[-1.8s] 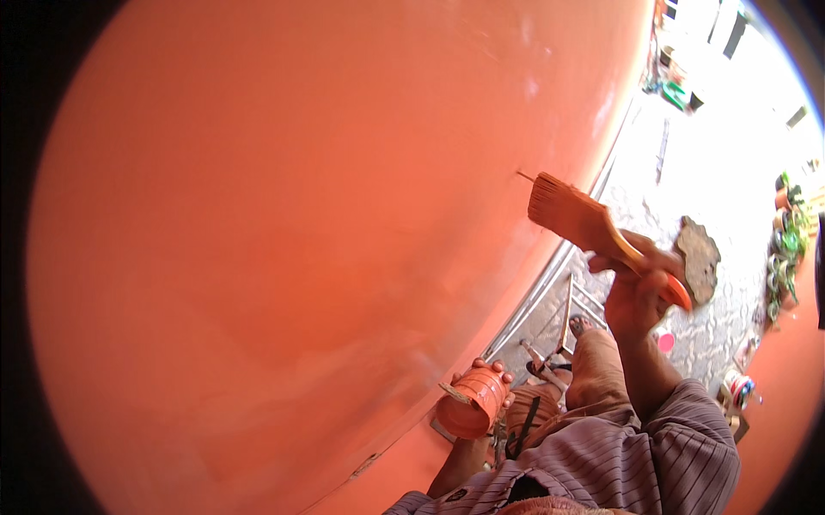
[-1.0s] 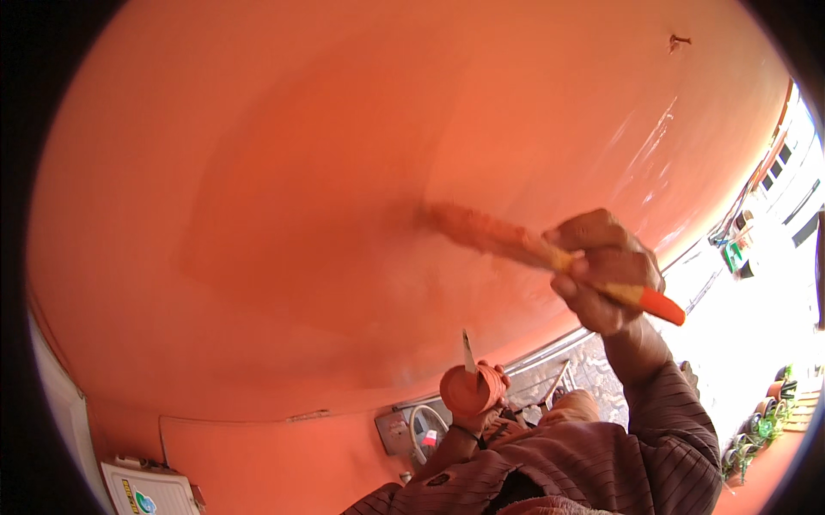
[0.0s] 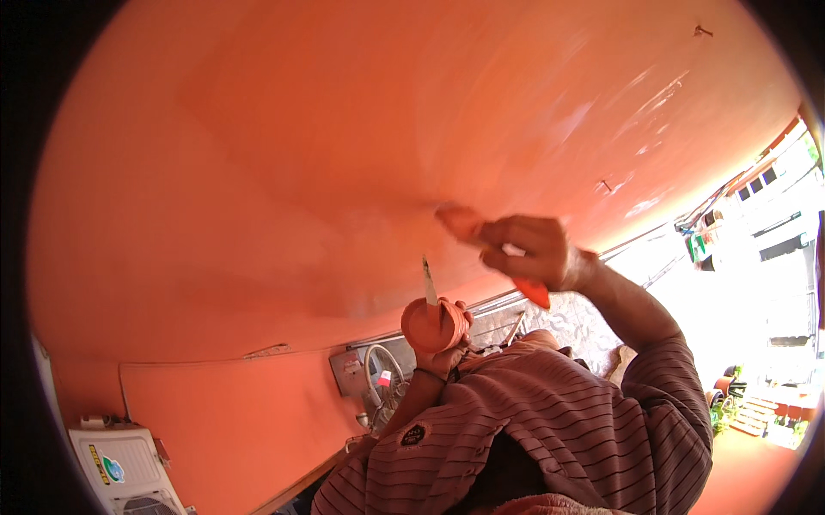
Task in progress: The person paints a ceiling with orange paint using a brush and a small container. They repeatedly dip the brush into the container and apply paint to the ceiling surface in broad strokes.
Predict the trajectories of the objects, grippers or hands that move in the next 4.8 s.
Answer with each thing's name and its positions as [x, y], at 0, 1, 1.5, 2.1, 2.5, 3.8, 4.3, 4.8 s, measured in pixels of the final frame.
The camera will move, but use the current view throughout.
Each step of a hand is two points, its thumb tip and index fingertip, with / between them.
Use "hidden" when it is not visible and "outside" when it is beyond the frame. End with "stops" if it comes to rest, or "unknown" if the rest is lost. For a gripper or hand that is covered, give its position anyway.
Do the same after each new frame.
wide paintbrush with orange-tipped handle: [480, 234] [426, 180] [390, 287] [357, 267] [381, 338] [400, 337] [402, 330] [404, 300]
small orange paint container with a stick in it: [433, 326] [416, 344] [392, 370] [395, 370] [397, 349] [414, 332] [408, 329] [407, 316]
left hand: [419, 313]/[443, 300] [398, 342]/[413, 323] [374, 372]/[388, 347] [370, 380]/[382, 350] [367, 351]/[380, 329] [378, 333]/[395, 312] [376, 329]/[392, 308] [379, 318]/[395, 300]
right hand: [499, 260]/[492, 248] [440, 222]/[429, 219] [406, 305]/[397, 301] [354, 241]/[345, 233] [387, 339]/[375, 324] [400, 342]/[393, 335] [396, 337]/[398, 336] [394, 309]/[400, 303]

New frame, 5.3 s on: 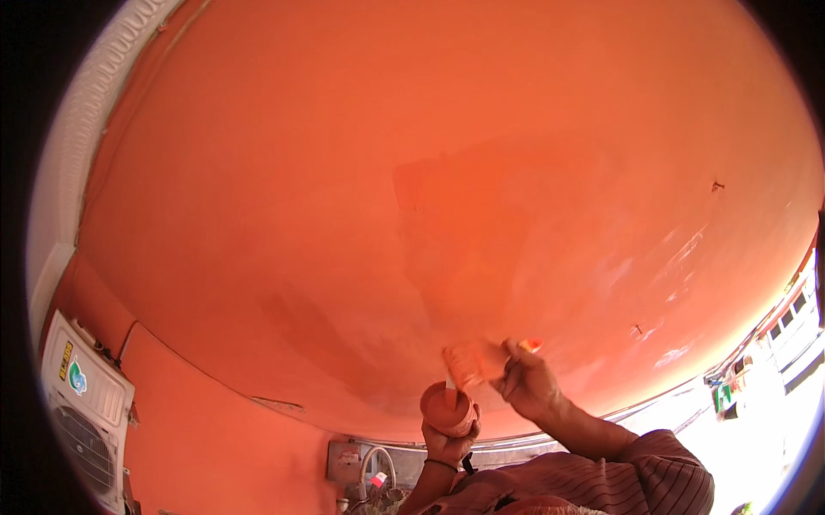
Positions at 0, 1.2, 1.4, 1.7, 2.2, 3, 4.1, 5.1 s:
wide paintbrush with orange-tipped handle: [487, 359] [315, 118] [308, 244] [314, 306] [282, 290] [185, 217] [214, 225] [233, 225]
small orange paint container with a stick in it: [447, 408] [439, 434] [435, 440] [423, 452] [425, 451] [424, 455] [428, 453] [420, 464]
left hand: [431, 404]/[455, 392] [416, 437]/[435, 422] [413, 443]/[430, 428] [401, 455]/[419, 438] [405, 456]/[419, 438] [404, 462]/[414, 444] [406, 458]/[417, 441] [399, 468]/[411, 449]
right hand: [514, 342]/[509, 339] [289, 101]/[286, 107] [318, 268]/[304, 265] [328, 309]/[320, 297] [288, 309]/[281, 291] [186, 224]/[176, 219] [214, 240]/[207, 231] [227, 235]/[219, 227]

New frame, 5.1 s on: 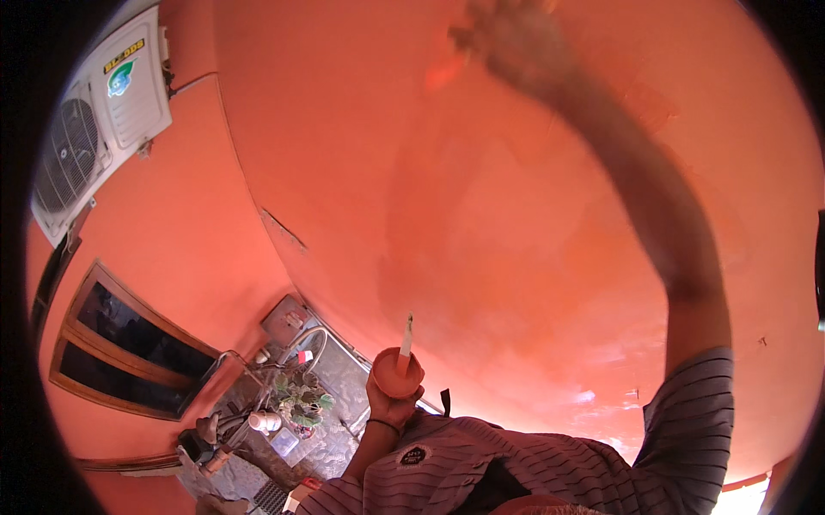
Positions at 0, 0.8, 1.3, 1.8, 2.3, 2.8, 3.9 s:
wide paintbrush with orange-tipped handle: [480, 45] [437, 89] [396, 254] [425, 278] [452, 300] [517, 166] hidden
small orange paint container with a stick in it: [397, 372] [392, 377] [376, 392] [386, 385] [367, 399] [378, 394] [381, 391]
left hand: [375, 363]/[400, 353] [370, 368]/[397, 358] [356, 382]/[381, 370] [368, 377]/[396, 366] [344, 390]/[373, 376] [356, 384]/[385, 372] [358, 380]/[388, 367]
right hand: [467, 46]/[463, 35] [439, 101]/[438, 97] [408, 253]/[404, 247] unknown

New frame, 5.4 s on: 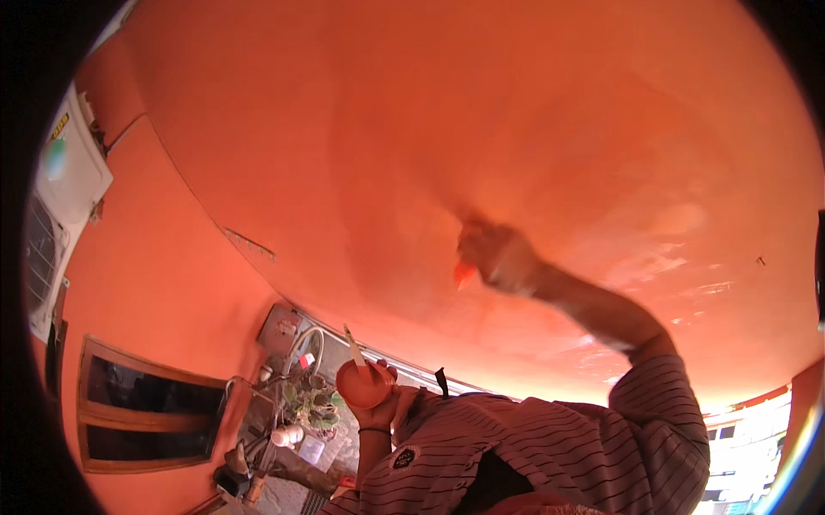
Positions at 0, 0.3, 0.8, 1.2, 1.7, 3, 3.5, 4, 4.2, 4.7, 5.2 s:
wide paintbrush with orange-tipped handle: [470, 247] outside outside outside outside outside outside hidden hidden hidden hidden
small orange paint container with a stick in it: [363, 382] [373, 365] [375, 365] [377, 361] [381, 360] [379, 364] [383, 363] [385, 361] [385, 359] [391, 359] [381, 358]
left hand: [347, 378]/[366, 361] [352, 358]/[374, 344] [354, 360]/[377, 345] [356, 356]/[380, 341] [360, 355]/[383, 340] [358, 360]/[380, 343] [360, 360]/[383, 345] [359, 353]/[387, 338] [359, 350]/[389, 337] [370, 350]/[398, 339] [357, 348]/[385, 336]
right hand: [477, 267]/[473, 263] outside [602, 0]/outside outside outside outside outside unknown

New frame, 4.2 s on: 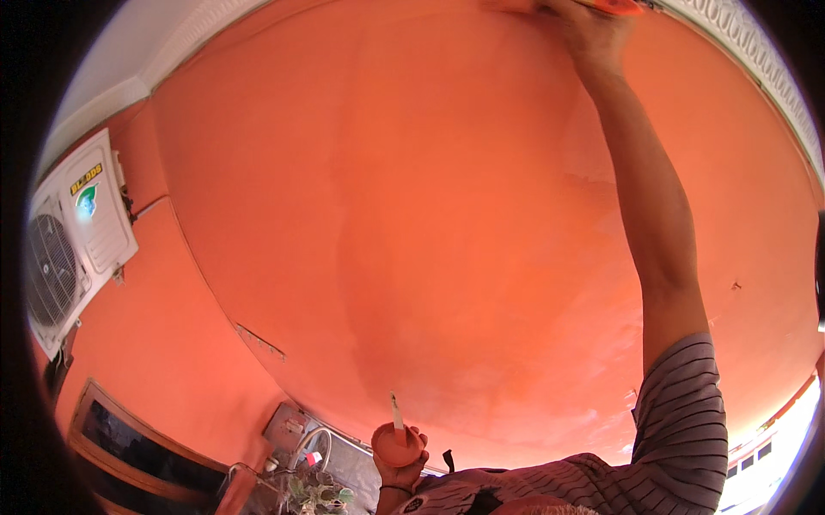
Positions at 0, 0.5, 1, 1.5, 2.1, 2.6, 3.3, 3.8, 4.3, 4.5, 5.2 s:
wide paintbrush with orange-tipped handle: [567, 5] [746, 109] [537, 34] [361, 31] [742, 173] [600, 56] [688, 136] [696, 159] [671, 135] [539, 293] [671, 120]
right hand: outside [746, 97]/[753, 96] [556, 30]/[555, 24] [358, 36]/[355, 33] [743, 165]/[748, 165] [606, 56]/[607, 54] [686, 147]/[684, 134] [685, 171]/[680, 160] [657, 147]/[658, 135] [549, 294]/[548, 295] [642, 108]/[644, 107]

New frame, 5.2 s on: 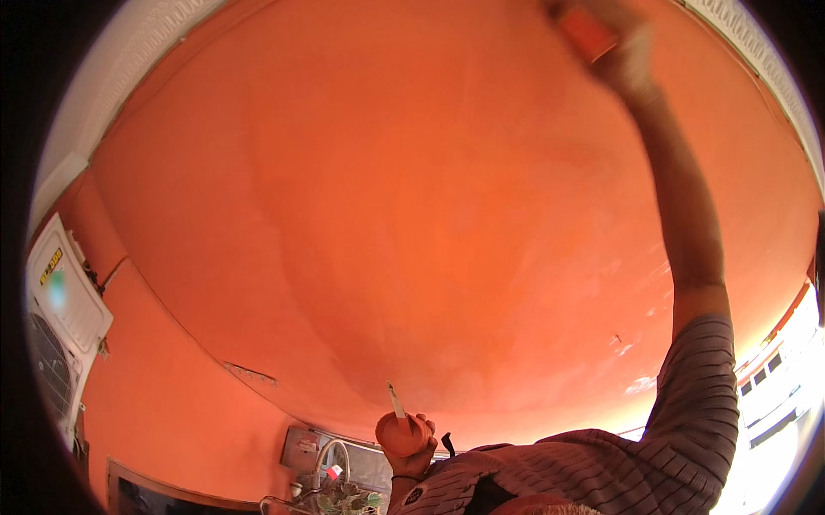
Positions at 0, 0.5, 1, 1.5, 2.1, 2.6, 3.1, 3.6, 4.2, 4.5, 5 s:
wide paintbrush with orange-tipped handle: [577, 26] outside outside [373, 9] [341, 9] [298, 36] [308, 78] [282, 108] [366, 296] [424, 181] [410, 337]
right hand: [544, 23]/[545, 21] outside outside [364, 20]/[363, 21] outside [285, 27]/[295, 25] [314, 109]/[302, 105] [298, 131]/[285, 127] [370, 288]/[360, 288] [423, 189]/[401, 173] [415, 339]/[408, 336]

